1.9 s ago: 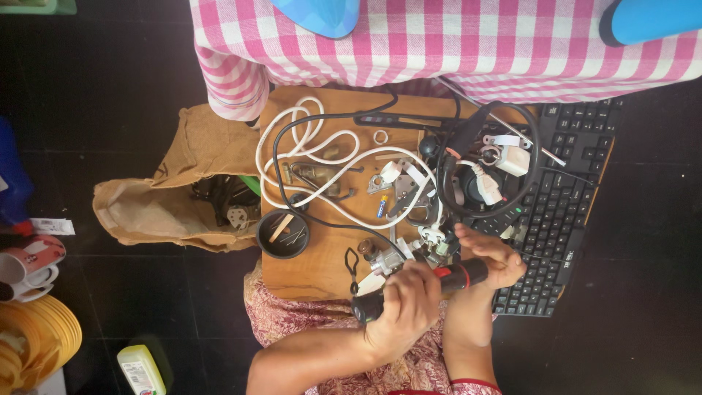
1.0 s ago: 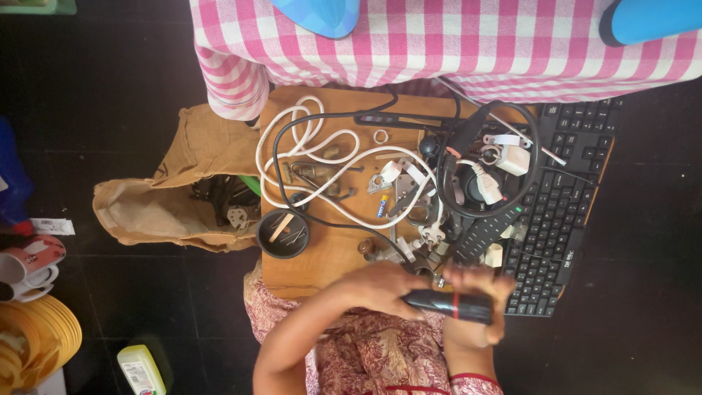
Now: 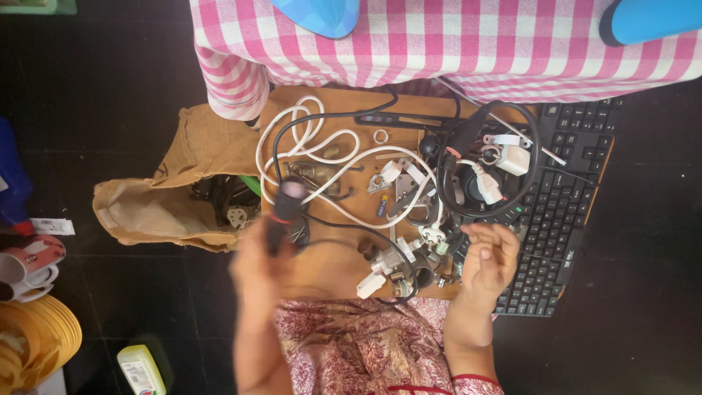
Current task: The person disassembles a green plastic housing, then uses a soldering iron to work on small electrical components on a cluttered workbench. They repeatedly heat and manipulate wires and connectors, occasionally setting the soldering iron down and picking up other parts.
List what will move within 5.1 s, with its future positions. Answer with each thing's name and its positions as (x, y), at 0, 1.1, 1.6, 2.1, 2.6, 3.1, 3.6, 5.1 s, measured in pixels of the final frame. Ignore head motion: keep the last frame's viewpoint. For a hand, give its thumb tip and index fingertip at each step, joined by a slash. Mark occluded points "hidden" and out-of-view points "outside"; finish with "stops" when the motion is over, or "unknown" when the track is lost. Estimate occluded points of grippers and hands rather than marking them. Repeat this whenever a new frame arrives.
brass tap valve: (309, 172) (309, 174) (336, 192) (363, 211) (345, 224) (350, 208) (342, 205) (334, 195)
left hand: (283, 238)/(276, 220) (344, 183)/(324, 178) (364, 207)/(350, 196) (333, 204)/(352, 197) (312, 211)/(345, 206) (315, 194)/(343, 195) (305, 188)/(334, 190) (341, 207)/(329, 181)
right hand: (486, 251)/(500, 226) (460, 231)/(459, 224) (456, 229)/(455, 222) (418, 236)/(419, 226) (391, 242)/(396, 223) (397, 232)/(394, 217) (394, 231)/(391, 213) (406, 279)/(418, 265)

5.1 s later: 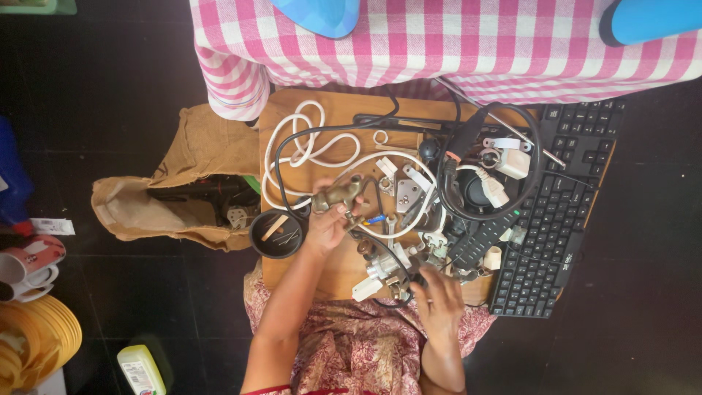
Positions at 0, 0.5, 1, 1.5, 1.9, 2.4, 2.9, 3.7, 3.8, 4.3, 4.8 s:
brass tap valve: (337, 195) (344, 191) (346, 189) (349, 192) (346, 203) (346, 204) (339, 199) (323, 221) (320, 222) (312, 224) (311, 213)
dark metal hex key: (378, 195) (378, 195) (378, 195) (378, 195) (378, 195) (378, 195) (378, 195) (378, 195) (378, 195) (403, 212) (421, 225)
left hand: (344, 208)/(331, 182) (349, 204)/(337, 175) (351, 201)/(344, 174) (327, 199)/(345, 178) (325, 216)/(342, 196) (327, 206)/(341, 168) (330, 207)/(331, 170) (317, 205)/(335, 198) (315, 206)/(332, 198) (306, 211)/(321, 201) (289, 213)/(310, 184)
right hand: (408, 280)/(420, 266) (412, 234)/(418, 230) (441, 275)/(447, 273) (489, 282)/(498, 280) (462, 231)/(469, 225) (463, 227)/(474, 227) (444, 238)/(446, 230) (380, 276)/(384, 255) (376, 272)/(383, 253) (370, 212)/(361, 191) (446, 237)/(444, 232)

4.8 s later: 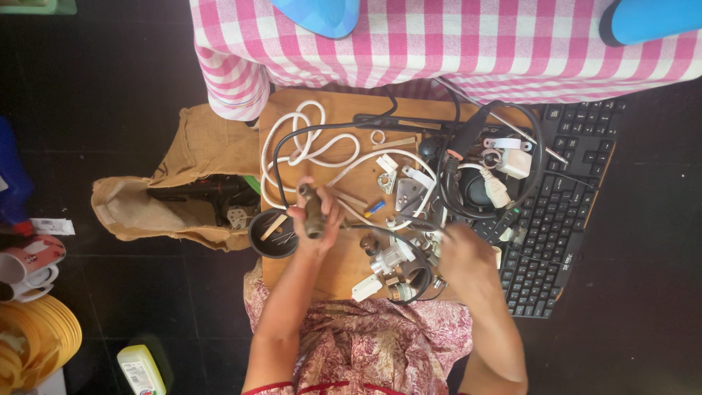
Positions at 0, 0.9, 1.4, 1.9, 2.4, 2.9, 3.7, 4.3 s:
brass tap valve: (313, 213) (345, 222) (356, 227) (357, 228) (367, 269) (366, 263) (394, 259) (423, 289)
dark metal hex key: (423, 225) (405, 264) (402, 259) (406, 260) (402, 296) (396, 282) hidden hidden
left hand: (290, 213)/(312, 184) (347, 214)/(345, 197) (358, 220)/(349, 200) (366, 225)/(351, 201) (373, 271)/(360, 255) (375, 266)/(360, 246) (385, 272)/(388, 237) (415, 309)/(406, 270)
right hand: (447, 237)/(445, 232) (435, 264)/(433, 249) (408, 268)/(406, 256) (429, 277)/(437, 266) (413, 267)/(400, 242) (388, 276)/(399, 250) (410, 280)/(420, 266) (448, 294)/(449, 295)

